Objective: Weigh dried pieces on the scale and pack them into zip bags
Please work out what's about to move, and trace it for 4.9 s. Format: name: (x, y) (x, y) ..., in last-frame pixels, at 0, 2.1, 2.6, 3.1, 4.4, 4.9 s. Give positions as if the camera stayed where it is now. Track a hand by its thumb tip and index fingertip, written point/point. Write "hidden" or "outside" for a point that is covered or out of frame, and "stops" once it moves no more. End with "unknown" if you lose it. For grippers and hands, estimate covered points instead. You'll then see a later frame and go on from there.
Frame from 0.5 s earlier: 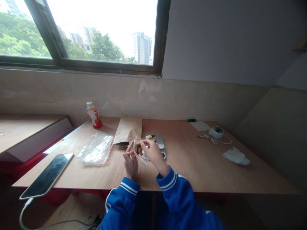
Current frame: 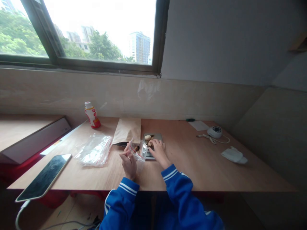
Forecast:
clear zip bag: (138, 152) (135, 160) (133, 160) (134, 154) (155, 160) (156, 160)
handful of pale and brown dried pieces: (150, 141) (133, 145) (134, 150) (135, 156) (151, 162) (153, 163)
right hand: (150, 147)/(149, 143) (134, 139)/(131, 138) (131, 147)/(127, 153) (142, 151)/(141, 152) (169, 150)/(166, 152) (171, 150)/(167, 152)

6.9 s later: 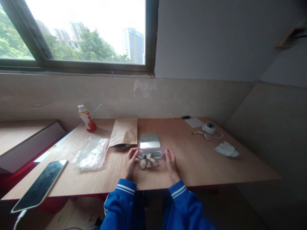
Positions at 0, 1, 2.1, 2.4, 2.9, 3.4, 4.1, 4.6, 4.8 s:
left hand: (139, 151)/(139, 151) (141, 152)/(142, 153) (143, 154)/(143, 154) (143, 154)/(143, 153) (144, 154)/(145, 154) (144, 155)/(144, 155) (146, 155)/(146, 155) stops
right hand: (166, 150)/(163, 151) (164, 151)/(162, 152) (160, 153)/(160, 153) (161, 153)/(161, 154) (158, 154)/(158, 154) (158, 155)/(158, 155) (155, 156)/(155, 157) (155, 156)/(154, 154) (153, 157)/(152, 156)

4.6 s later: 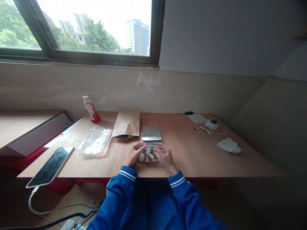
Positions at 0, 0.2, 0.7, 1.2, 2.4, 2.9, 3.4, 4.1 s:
clear zip bag: (150, 153) (150, 153) (150, 154) (147, 152) (169, 137) (177, 139) (172, 131) (175, 131)
handful of pale and brown dried pieces: (148, 155) (148, 155) (148, 156) (146, 154) (169, 140) (175, 140) (171, 132) (173, 131)
left hand: (147, 145)/(147, 145) (148, 147)/(149, 145) (148, 147)/(148, 146) (147, 145)/(149, 145) (135, 140)/(138, 139) (132, 141)/(135, 140) (132, 141)/(133, 138) (130, 137)/(130, 137)
right hand: (156, 147)/(155, 145) (154, 148)/(153, 147) (153, 148)/(154, 149) (148, 145)/(149, 144) (174, 130)/(174, 129) (179, 137)/(183, 131) (169, 132)/(171, 126) (176, 134)/(181, 129)

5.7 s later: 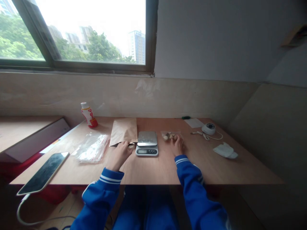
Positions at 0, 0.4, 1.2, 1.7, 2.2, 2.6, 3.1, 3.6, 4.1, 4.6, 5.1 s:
round pale dried peel: (131, 146) (145, 136) stops
left hand: (133, 147)/(132, 145) (146, 138)/(144, 133) (124, 148)/(127, 145) (127, 144)/(127, 145) unknown

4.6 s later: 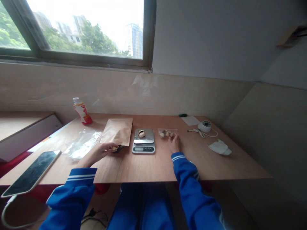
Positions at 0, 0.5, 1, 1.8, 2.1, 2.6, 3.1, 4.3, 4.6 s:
bunch of dark dried peels: (116, 149) (122, 151) (148, 136) stops
left hand: (116, 150)/(119, 149) (120, 152)/(124, 150) (148, 138)/(151, 136) (134, 139)/(137, 135) (138, 141)/(143, 137) (139, 138)/(141, 137) (135, 134)/(135, 129) (148, 140)/(150, 137) (149, 141)/(150, 138)

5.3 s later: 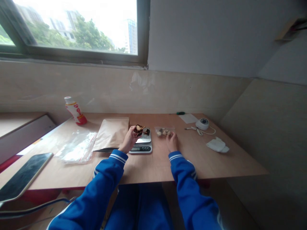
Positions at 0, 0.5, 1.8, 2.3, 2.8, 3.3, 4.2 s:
bunch of dark dried peels: (139, 130) (142, 133) (146, 134) (144, 133) (143, 136) stops
left hand: (136, 127)/(138, 129) (140, 129)/(140, 130) (145, 133)/(145, 132) (140, 133)/(140, 131) (138, 137)/(140, 138) (137, 139)/(139, 139) (110, 153)/(111, 155)
right hand: (168, 134)/(171, 132) (168, 134)/(171, 132) (152, 135)/(152, 134) (158, 132)/(159, 133) (153, 134)/(154, 135) (149, 132)/(151, 131) (166, 137)/(165, 137)

